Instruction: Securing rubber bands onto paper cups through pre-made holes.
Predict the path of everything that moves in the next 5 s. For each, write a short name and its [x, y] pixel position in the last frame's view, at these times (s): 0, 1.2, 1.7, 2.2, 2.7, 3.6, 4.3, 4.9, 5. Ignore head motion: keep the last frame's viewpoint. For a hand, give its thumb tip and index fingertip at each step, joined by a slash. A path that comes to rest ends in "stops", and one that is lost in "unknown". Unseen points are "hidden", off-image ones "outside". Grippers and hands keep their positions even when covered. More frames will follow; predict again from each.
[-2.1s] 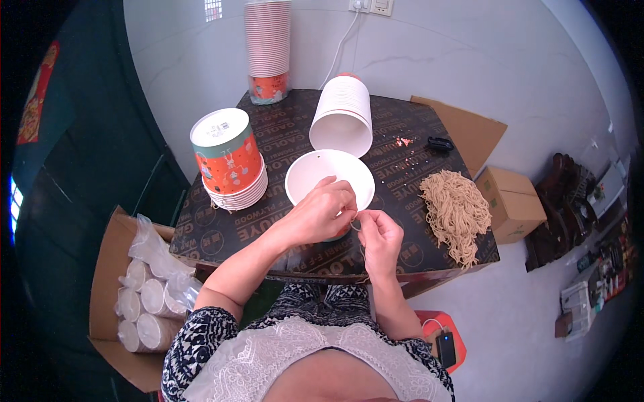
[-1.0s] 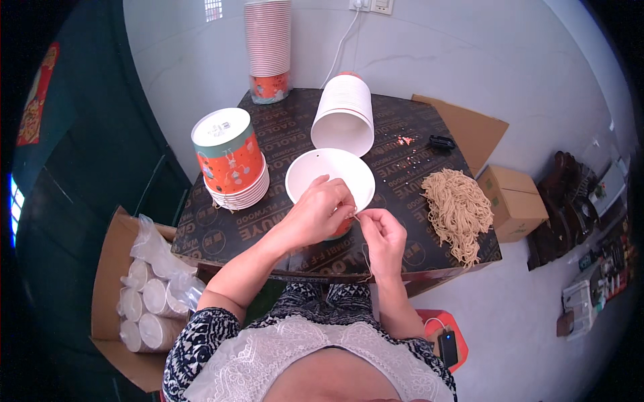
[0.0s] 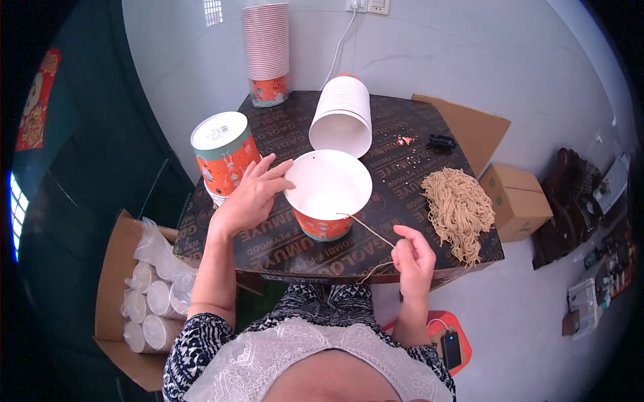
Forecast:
orange patterned paper cup: [328, 194] [364, 199] [364, 199] [365, 200] [350, 202] hidden [349, 198] [343, 200] [343, 200]
piece of tan twine: [382, 238] [395, 236] [401, 230] [399, 226] [401, 225] [391, 220] [392, 213] [383, 219] [383, 219]
left hand: [271, 195]/[290, 185] [363, 259]/[366, 265] [365, 265]/[359, 263] [339, 216]/[343, 209] [331, 233]/[334, 227] unknown
right hand: [398, 241]/[395, 228] [429, 241]/[409, 215] [374, 262]/[371, 245] [377, 247]/[377, 243] [381, 246]/[384, 243] [378, 249]/[381, 245] [374, 236]/[375, 234] [363, 242]/[367, 237] [363, 241]/[367, 237]

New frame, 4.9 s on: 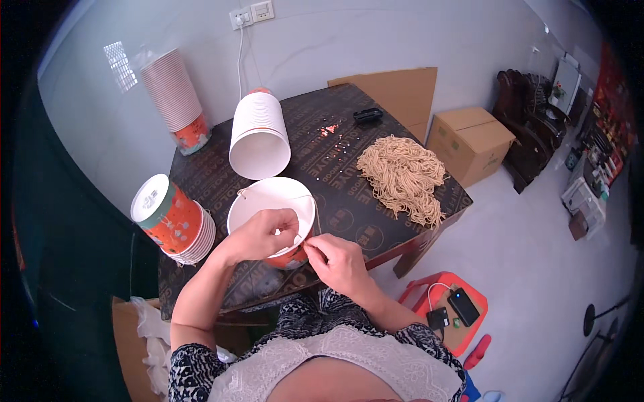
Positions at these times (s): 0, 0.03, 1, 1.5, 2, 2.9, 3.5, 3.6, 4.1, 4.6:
orange patterned paper cup: [273, 217] [273, 217] [265, 224] [261, 225] [262, 226] [264, 226] stops
piece of tan twine: [318, 219] [318, 219] [313, 217] [309, 221] [307, 226] [295, 210] [297, 224] stops
right hand: [308, 248]/[310, 243] [308, 248]/[310, 243] [307, 245]/[308, 242] [304, 246]/[305, 244] [323, 231]/[313, 224] [312, 216]/[303, 206] [306, 234]/[307, 229] [308, 233]/[307, 229] [308, 238]/[307, 235] [305, 243]/[304, 239]

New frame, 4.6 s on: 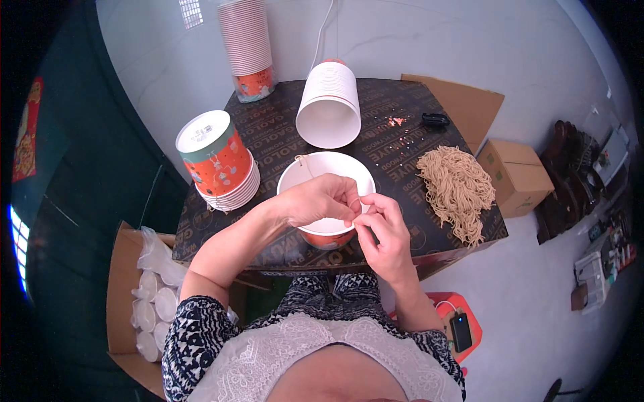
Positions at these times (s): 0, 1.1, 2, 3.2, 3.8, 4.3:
piece of tan twine: [356, 203] [320, 185] [346, 206] [349, 206] [348, 214] [346, 214]
left hand: [354, 222]/[355, 213] [352, 217]/[348, 210] [344, 196]/[335, 199] [349, 206]/[346, 203] [347, 222]/[346, 221] [349, 219]/[348, 216]

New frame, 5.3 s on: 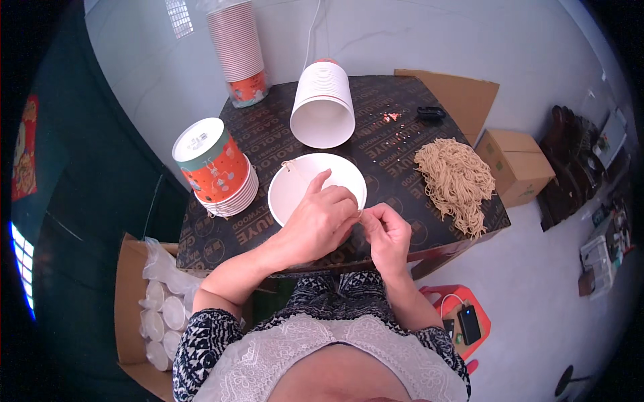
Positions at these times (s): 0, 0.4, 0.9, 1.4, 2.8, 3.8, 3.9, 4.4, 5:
orange patterned paper cup: [318, 195] [316, 196] [316, 196] [318, 173] [163, 137] [207, 158] stops
piece of tan twine: [346, 204] [357, 197] [357, 193] [347, 169] hidden hidden hidden hidden hidden
orange patterned paper cup: [322, 123] [322, 123] [322, 123] [322, 123] [322, 123] [322, 123] [322, 121] [326, 123] [325, 138]
left hand: [350, 221]/[350, 218] [338, 226]/[340, 225] [335, 226]/[337, 223] [274, 204]/[234, 179] [183, 173]/[147, 116] [290, 133]/[291, 123] [294, 124]/[294, 117] [308, 107]/[312, 101] [300, 122]/[314, 100]
right hand: [362, 213]/[361, 217] [380, 204]/[382, 207] [378, 207]/[379, 203] [355, 214]/[354, 210] [338, 172]/[337, 172] [336, 183]/[333, 182] [335, 182]/[333, 182] [339, 176]/[337, 177] [343, 170]/[341, 171]

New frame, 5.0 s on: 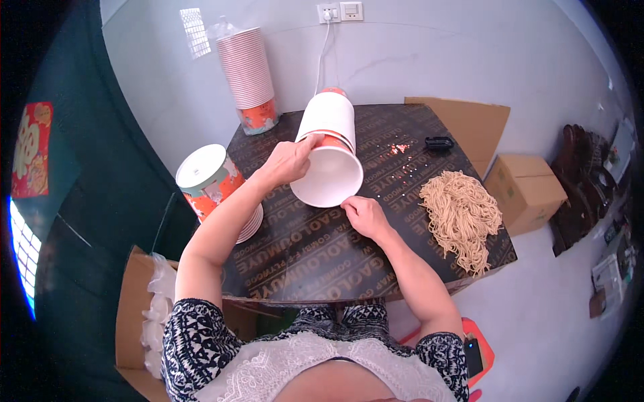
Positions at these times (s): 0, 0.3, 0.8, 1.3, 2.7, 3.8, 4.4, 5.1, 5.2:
orange patterned paper cup: [327, 174] [322, 180] [316, 229] [322, 251] [322, 260] [311, 226] [322, 231] [326, 236] [340, 228]
left hand: [304, 156]/[318, 134] [287, 156]/[298, 143] [285, 201]/[301, 194] [295, 216]/[314, 207] [279, 229]/[304, 218] [346, 212]/[355, 200] [360, 213]/[363, 209] [334, 241]/[341, 239] [312, 248]/[320, 245]
right hand: [346, 205]/[344, 205] [376, 189]/[372, 197] [362, 179]/[353, 189] [369, 190]/[354, 197] [380, 199]/[365, 199] [356, 205]/[357, 201] [366, 213]/[367, 211] [374, 219]/[376, 215] [388, 218]/[387, 200]

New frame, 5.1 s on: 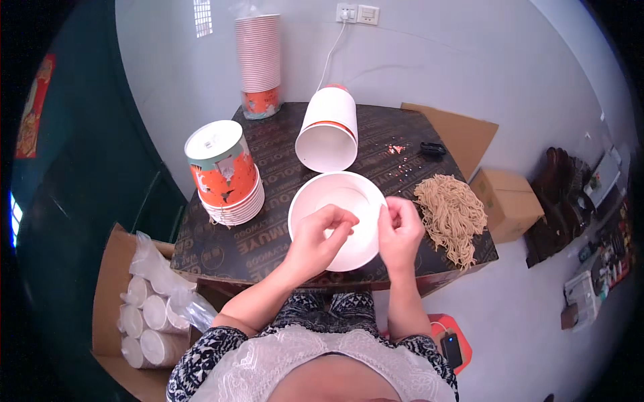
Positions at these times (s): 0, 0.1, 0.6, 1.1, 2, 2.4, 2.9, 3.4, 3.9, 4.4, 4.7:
orange patterned paper cup: [338, 220] [350, 214] [375, 266] [372, 271] [347, 225] [320, 220] stops
left hand: [347, 225]/[352, 223] [334, 228]/[342, 225] [385, 161]/[379, 167] [397, 152]/[392, 159] [303, 242]/[313, 219] [244, 242]/[256, 239] [265, 250]/[273, 254] [268, 260]/[270, 263] stops
right hand: [383, 208]/[386, 204] [394, 208]/[394, 192] [417, 248]/[409, 245] [415, 251]/[406, 248] [383, 210]/[375, 206] [359, 208]/[377, 195] [365, 177]/[396, 173] [374, 158]/[401, 155] [382, 157]/[385, 143] [414, 178]/[416, 166] [476, 227]/[477, 226]

